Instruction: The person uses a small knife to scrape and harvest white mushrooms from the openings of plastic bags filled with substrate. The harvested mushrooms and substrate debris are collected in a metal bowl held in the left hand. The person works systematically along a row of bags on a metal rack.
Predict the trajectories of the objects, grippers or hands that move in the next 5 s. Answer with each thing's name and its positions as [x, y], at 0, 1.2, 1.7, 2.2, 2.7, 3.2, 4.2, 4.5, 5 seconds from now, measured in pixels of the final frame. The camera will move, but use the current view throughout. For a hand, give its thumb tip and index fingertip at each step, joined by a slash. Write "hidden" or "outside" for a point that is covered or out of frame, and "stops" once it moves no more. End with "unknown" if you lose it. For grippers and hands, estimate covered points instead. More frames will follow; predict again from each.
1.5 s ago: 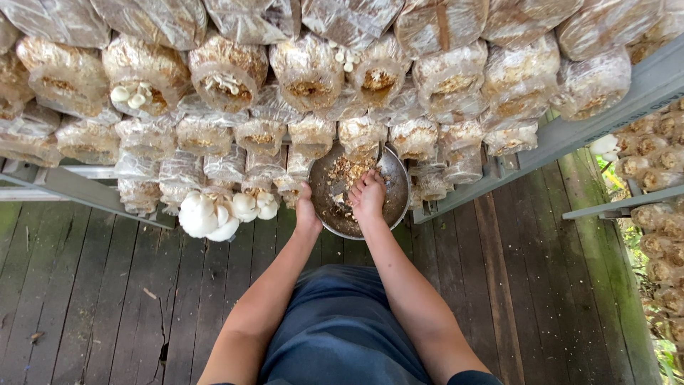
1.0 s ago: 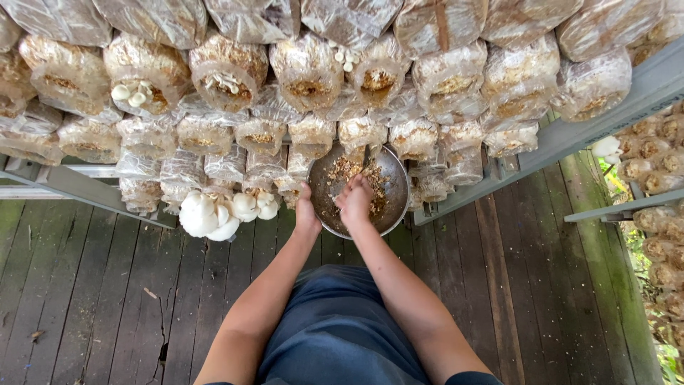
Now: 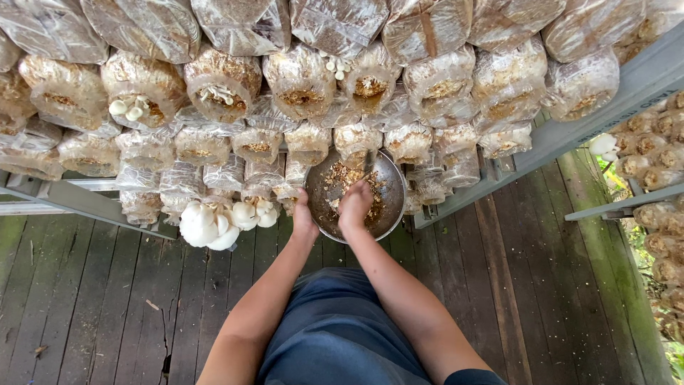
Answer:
small metal spoon: [367, 170] [371, 170] [360, 176] [361, 174] [372, 172] [357, 174] [358, 175] [354, 178] [363, 176]
right hand: [362, 183]/[353, 187] [363, 181]/[354, 185] [353, 183]/[345, 188] [357, 181]/[349, 183] [367, 181]/[358, 183] [353, 188]/[343, 194] [354, 189]/[344, 192] [352, 192]/[341, 198] [362, 183]/[352, 186]

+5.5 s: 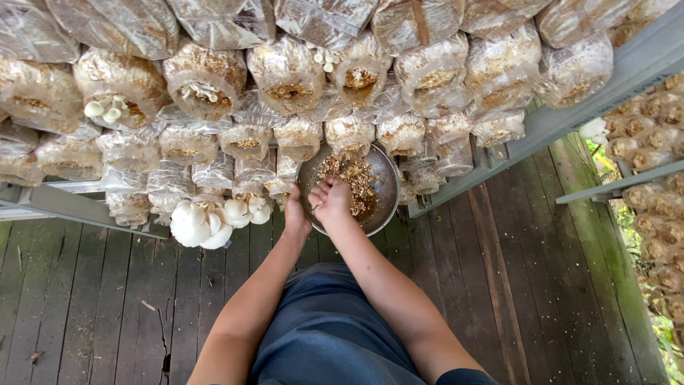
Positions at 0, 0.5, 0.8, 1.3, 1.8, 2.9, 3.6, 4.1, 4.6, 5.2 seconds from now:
small metal spoon: [342, 173] [355, 162] [355, 164] [355, 160] [360, 162] [364, 167] [356, 159] [362, 161] [359, 164] [337, 166]
right hand: [346, 177]/[341, 176] [352, 173]/[347, 172] [346, 174]/[346, 175] [345, 170]/[349, 168] [354, 172]/[353, 171] [363, 181]/[356, 191] [358, 171]/[361, 182] [365, 170]/[368, 181] [367, 171]/[370, 184] [337, 170]/[329, 180]

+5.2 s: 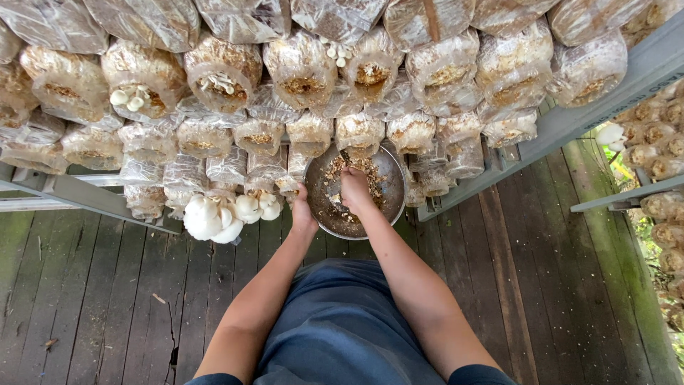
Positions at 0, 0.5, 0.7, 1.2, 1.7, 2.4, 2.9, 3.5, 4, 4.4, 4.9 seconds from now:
small metal spoon: [346, 163] [361, 159] [366, 155] [361, 153] [361, 149] [363, 153] [365, 150] [361, 163] [366, 154] [360, 159] [358, 161]
left hand: [299, 178]/[316, 178] [299, 182]/[315, 180] [300, 187]/[316, 184] [300, 191]/[319, 189] stops
right hand: [347, 167]/[338, 176] [368, 172]/[371, 179] [369, 162]/[372, 169] [368, 161]/[372, 168] [363, 154]/[369, 162] [367, 161]/[370, 168] [371, 163]/[369, 168] [367, 175]/[369, 183] [372, 161]/[377, 168] [366, 164]/[371, 171] [363, 172]/[367, 180]

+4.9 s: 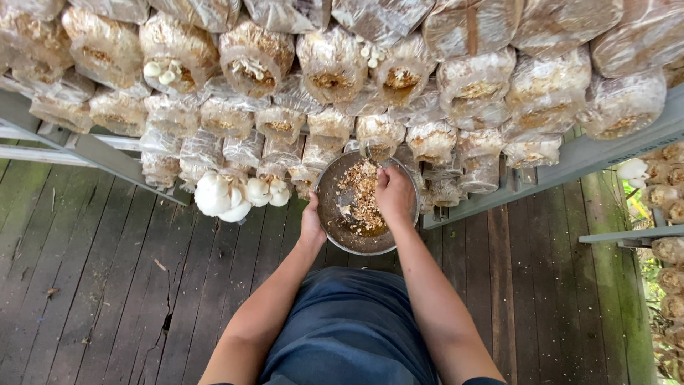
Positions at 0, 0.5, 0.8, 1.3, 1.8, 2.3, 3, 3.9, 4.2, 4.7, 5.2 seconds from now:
round metal bowl: [367, 202] [370, 205] [370, 205] [369, 207] [366, 205] [365, 210] [363, 211] [388, 210] [408, 203] [419, 201] [414, 199]
small metal spoon: [373, 161] [394, 158] [376, 162] [380, 164] [375, 162] [384, 161] [402, 198] [425, 212] [439, 193] [431, 179] [425, 179]
left hand: [311, 188]/[331, 188] [315, 190]/[335, 190] [315, 190]/[334, 190] [316, 188]/[334, 190] [312, 190]/[332, 190] [309, 195]/[331, 195] [312, 198]/[331, 198] [341, 191]/[351, 194] [356, 181]/[370, 186] [370, 187]/[383, 187] [364, 184]/[375, 185]
right hand: [376, 173]/[379, 182] [402, 166]/[403, 176] [383, 177]/[383, 186] [386, 173]/[391, 180] [382, 172]/[388, 178] [391, 170]/[397, 176] [403, 199]/[406, 201] [428, 214]/[429, 209] [442, 194]/[438, 190] [433, 203]/[430, 202] [423, 209]/[426, 193]

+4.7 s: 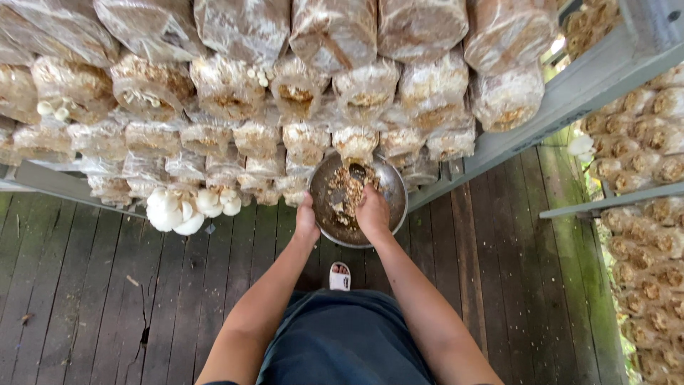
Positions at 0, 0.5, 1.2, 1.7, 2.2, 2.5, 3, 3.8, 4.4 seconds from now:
small metal spoon: [360, 176] [358, 177] [354, 176] [353, 175] [361, 183] [359, 164] [364, 162] [358, 175] [345, 160]
right hand: [364, 199]/[361, 199] [360, 205]/[361, 189] [357, 206]/[357, 188] [356, 204]/[355, 185] [362, 199]/[362, 197] [362, 183]/[361, 181] [374, 179]/[370, 177] [358, 187]/[360, 185] [341, 173]/[341, 171]

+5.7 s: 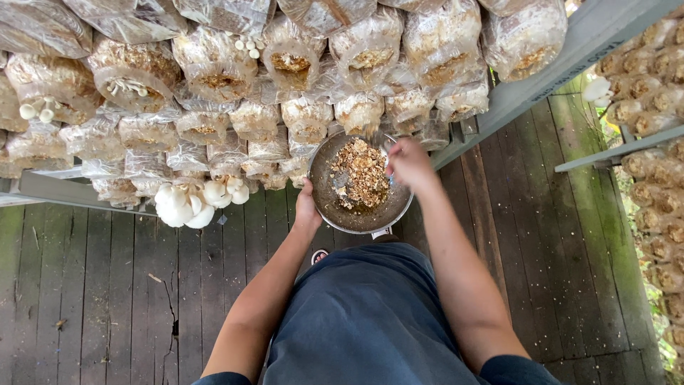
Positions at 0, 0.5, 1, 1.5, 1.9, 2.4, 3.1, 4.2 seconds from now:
small metal spoon: [389, 140] [348, 127] [377, 134] [372, 139] [376, 135] [365, 142] [370, 143] [363, 140]
right hand: [392, 158]/[389, 153] [348, 152]/[343, 149] [385, 153]/[382, 149] [382, 156]/[381, 152] [386, 154]/[384, 153] [369, 151]/[371, 152] [381, 152]/[382, 161] [369, 149]/[375, 161]

